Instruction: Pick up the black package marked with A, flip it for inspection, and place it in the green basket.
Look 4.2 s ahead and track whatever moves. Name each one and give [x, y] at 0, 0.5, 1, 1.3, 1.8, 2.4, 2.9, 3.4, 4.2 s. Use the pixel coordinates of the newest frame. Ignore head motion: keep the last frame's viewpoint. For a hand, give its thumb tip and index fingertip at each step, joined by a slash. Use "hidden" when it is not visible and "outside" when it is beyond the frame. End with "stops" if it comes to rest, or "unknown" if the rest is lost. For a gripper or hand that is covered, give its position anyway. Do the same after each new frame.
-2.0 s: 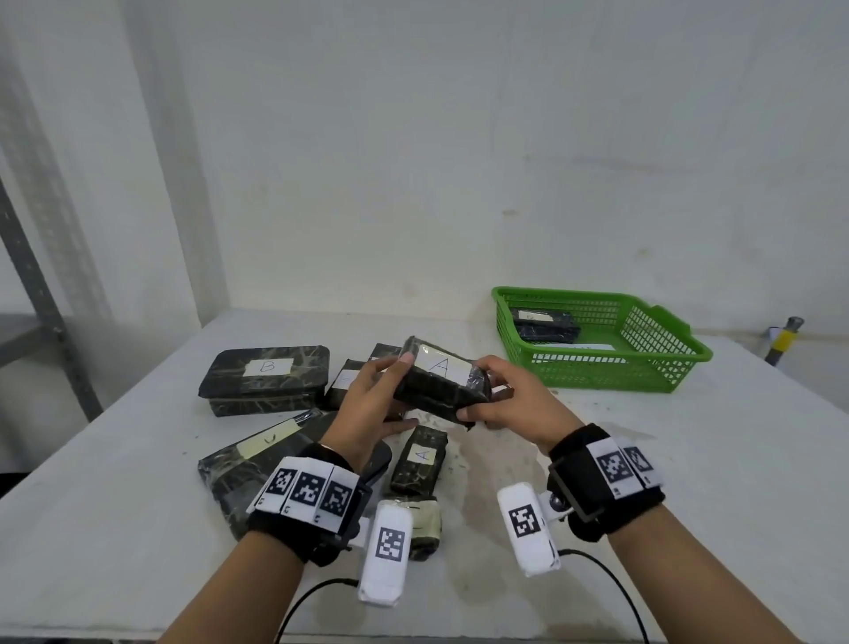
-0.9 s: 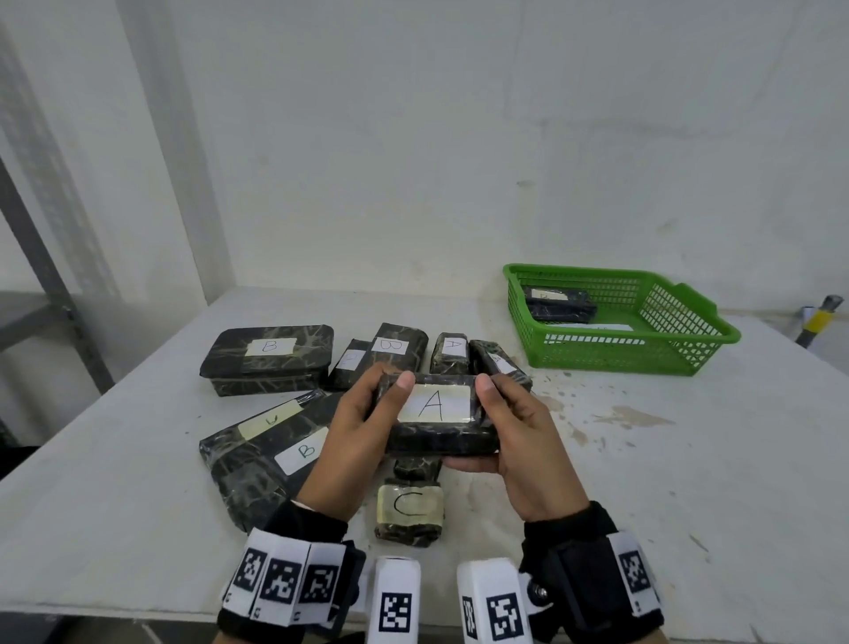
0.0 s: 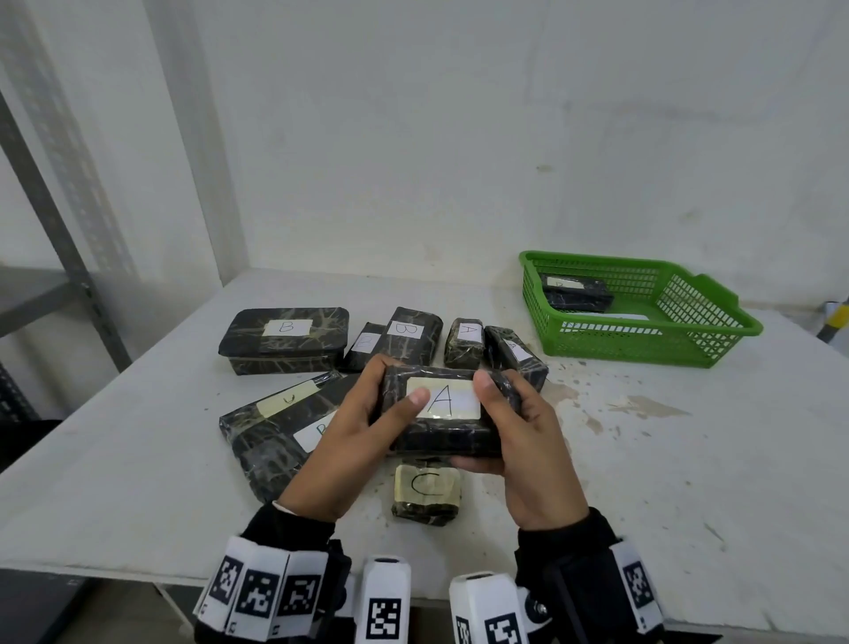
black wrapped package marked A: [447, 410] [435, 411] [443, 399] [440, 396] [434, 396] [436, 393] [439, 391] [437, 400] [430, 407]
left hand: [425, 388]/[427, 375] [411, 403]/[407, 384] [402, 395]/[404, 377] [410, 396]/[409, 375] [409, 400]/[395, 356] [400, 400]/[391, 340] [411, 410]/[405, 339] [398, 386]/[420, 373] [401, 383]/[411, 392]
right hand: [476, 370]/[466, 360] [462, 387]/[454, 375] [462, 399]/[477, 337] [465, 403]/[460, 385] [458, 409]/[451, 387] [470, 399]/[457, 385] [507, 366]/[463, 360] [503, 367]/[461, 355] [462, 374]/[446, 386]

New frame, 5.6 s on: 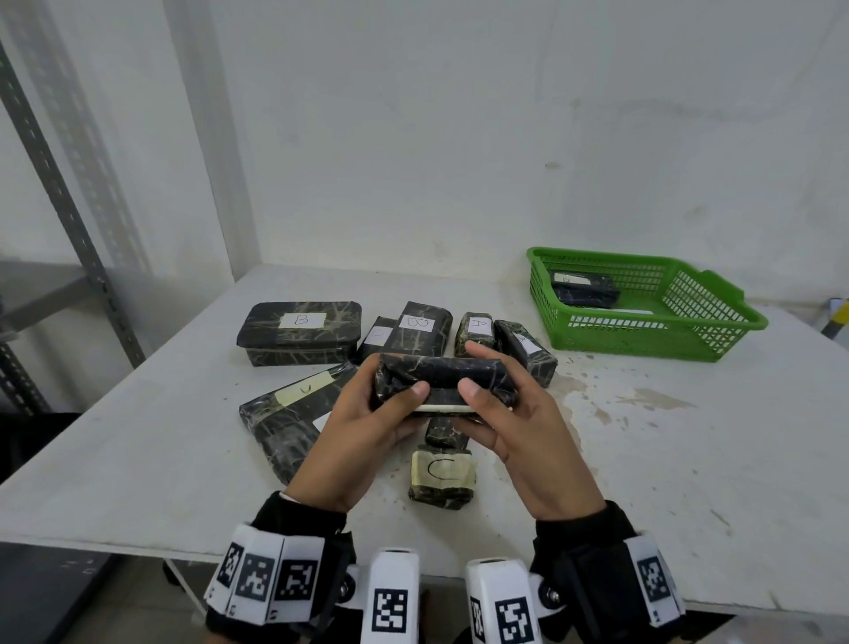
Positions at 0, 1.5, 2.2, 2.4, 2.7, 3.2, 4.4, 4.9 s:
black wrapped package marked A: [444, 384] [440, 394] [449, 398] [446, 401] [445, 407] [448, 414] [449, 390] [450, 388]
left hand: [423, 389]/[424, 359] [401, 369]/[418, 363] [421, 362]/[434, 367] [416, 366]/[425, 376] [417, 362]/[433, 374] [422, 373]/[439, 379] [427, 399]/[415, 355] [433, 409]/[421, 357]
right hand: [467, 386]/[465, 348] [479, 372]/[466, 349] [484, 361]/[473, 367] [480, 358]/[463, 365] [458, 371]/[466, 383] [446, 388]/[465, 391] [477, 389]/[475, 355] [467, 405]/[475, 360]

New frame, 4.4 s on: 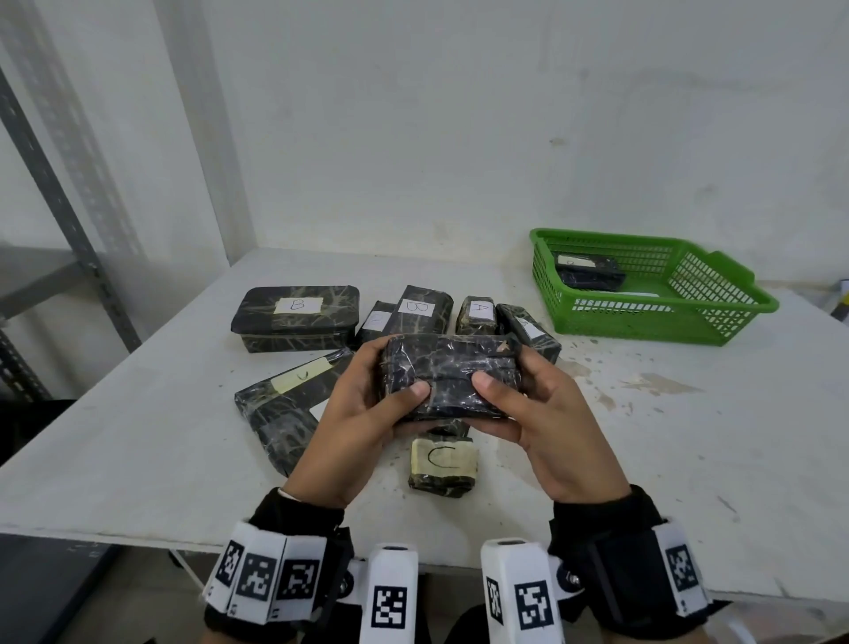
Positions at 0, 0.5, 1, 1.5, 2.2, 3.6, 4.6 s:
left hand: [427, 386]/[415, 341] [433, 396]/[421, 342] [434, 388]/[413, 338] [422, 374]/[409, 346] [420, 361]/[429, 345] [434, 380]/[424, 389] [423, 386]/[421, 363]
right hand: [480, 376]/[477, 340] [469, 392]/[477, 345] [465, 396]/[487, 347] [492, 358]/[478, 330] [498, 344]/[481, 338] [477, 355]/[486, 371] [466, 390]/[483, 351]

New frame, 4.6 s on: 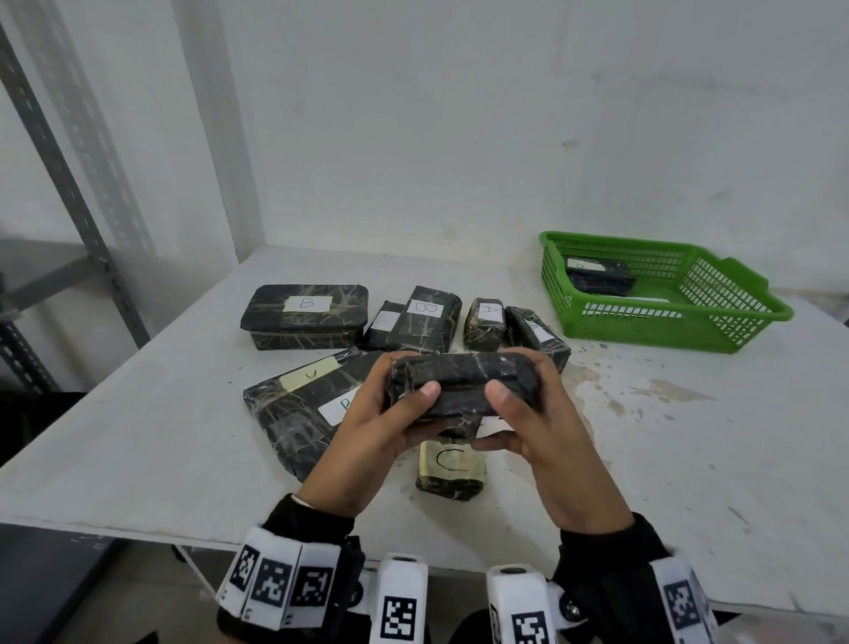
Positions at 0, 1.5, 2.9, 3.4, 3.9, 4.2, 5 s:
black wrapped package marked A: [463, 384] [454, 405] [463, 396] [457, 387] [456, 383] [450, 365] [453, 374]
left hand: [434, 388]/[431, 365] [443, 417]/[435, 356] [449, 402]/[444, 356] [451, 410]/[408, 309] [448, 405]/[432, 347] [422, 357]/[441, 328] [428, 375]/[445, 348]
right hand: [479, 393]/[495, 354] [449, 388]/[442, 379] [473, 389]/[452, 364] [474, 403]/[488, 329] [480, 382]/[488, 321] [463, 402]/[467, 338] [484, 342]/[446, 353]

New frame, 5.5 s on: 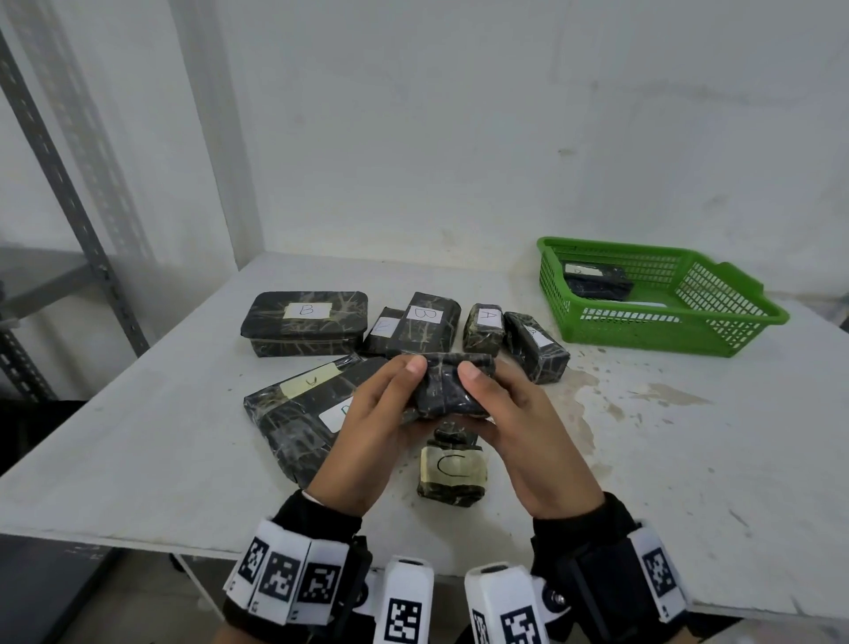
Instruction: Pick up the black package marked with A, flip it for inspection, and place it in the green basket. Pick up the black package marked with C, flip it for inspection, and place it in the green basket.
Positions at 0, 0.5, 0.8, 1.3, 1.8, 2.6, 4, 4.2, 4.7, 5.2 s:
black wrapped package marked A: [448, 385] [455, 388] [466, 397] [475, 401] [471, 375] [646, 274] [655, 282] stops
left hand: [420, 361]/[448, 365] [422, 372]/[448, 370] [444, 387]/[455, 381] [460, 418]/[465, 385] [434, 354]/[461, 356] [573, 266]/[589, 311] [563, 282]/[560, 267] [562, 282]/[560, 268] [562, 281]/[544, 267] [544, 283]/[530, 273]
right hand: [472, 372]/[447, 364] [461, 392]/[450, 366] [468, 387]/[452, 378] [492, 362]/[464, 381] [525, 367]/[500, 351] [685, 275]/[687, 276] [681, 272]/[687, 273] [679, 279]/[671, 277] [688, 256]/[680, 252] [641, 259]/[632, 257]

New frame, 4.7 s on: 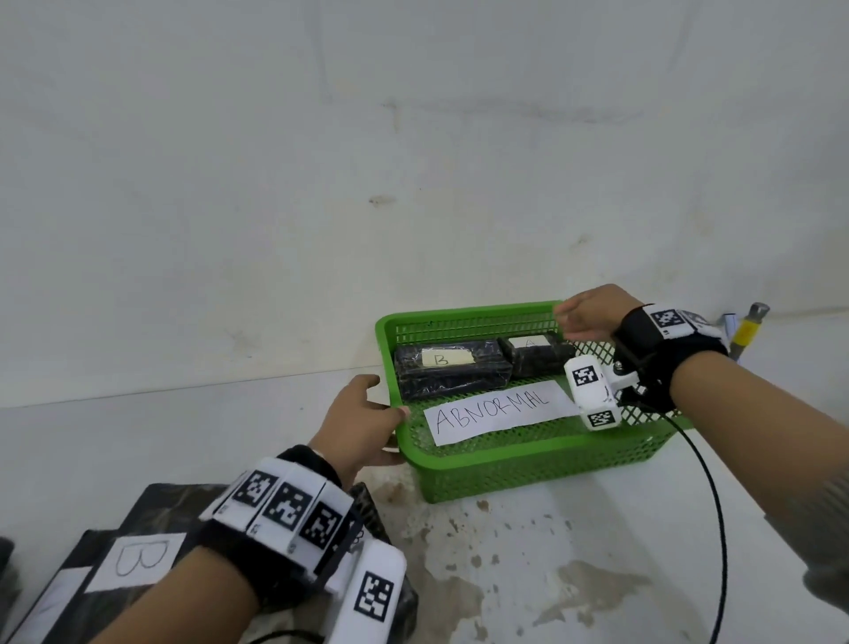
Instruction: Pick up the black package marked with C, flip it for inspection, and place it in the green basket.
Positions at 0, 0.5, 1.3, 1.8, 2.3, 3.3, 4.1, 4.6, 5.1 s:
left hand: [404, 408]/[380, 377] [351, 462]/[335, 431] outside outside outside outside outside outside outside
right hand: [569, 321]/[558, 312] [506, 383]/[492, 376] outside outside outside outside outside outside outside

